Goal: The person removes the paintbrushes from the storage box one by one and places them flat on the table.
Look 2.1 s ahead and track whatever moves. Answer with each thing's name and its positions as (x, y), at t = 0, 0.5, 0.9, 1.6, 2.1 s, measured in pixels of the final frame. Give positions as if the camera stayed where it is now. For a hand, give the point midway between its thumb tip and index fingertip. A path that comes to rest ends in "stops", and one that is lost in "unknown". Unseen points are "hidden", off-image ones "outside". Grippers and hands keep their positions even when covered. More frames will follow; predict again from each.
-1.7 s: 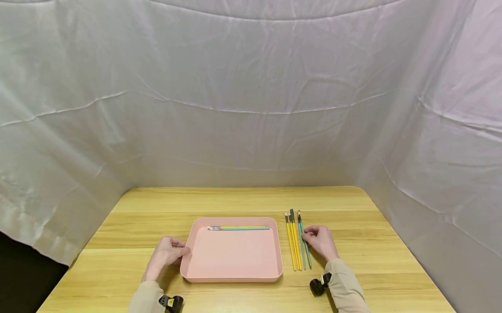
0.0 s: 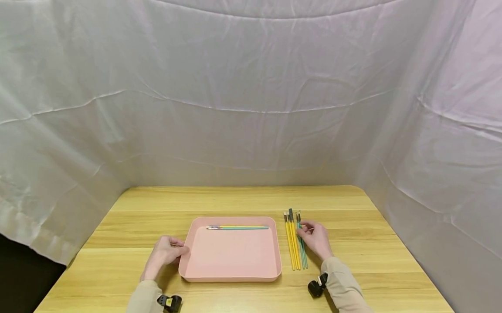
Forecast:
right hand: (300, 227) (288, 223) (275, 222) (258, 223) (247, 226)

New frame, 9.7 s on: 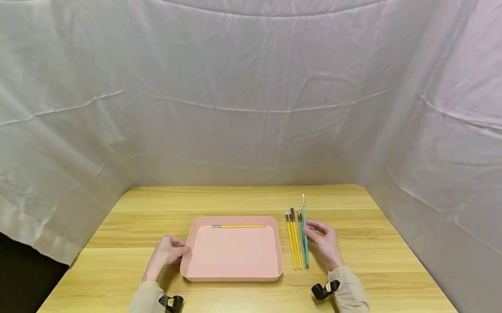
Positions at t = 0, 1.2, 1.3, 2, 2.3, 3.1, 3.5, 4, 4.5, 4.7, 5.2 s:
right hand: (305, 226) (311, 233) (310, 233) (308, 235) (308, 235) (311, 231) (309, 229) (297, 224) (274, 224) (268, 224) (252, 223)

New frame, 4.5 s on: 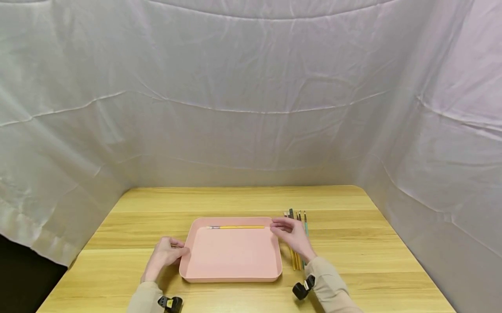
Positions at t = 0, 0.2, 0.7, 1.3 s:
right hand: (273, 224) (267, 225) (251, 224) unknown

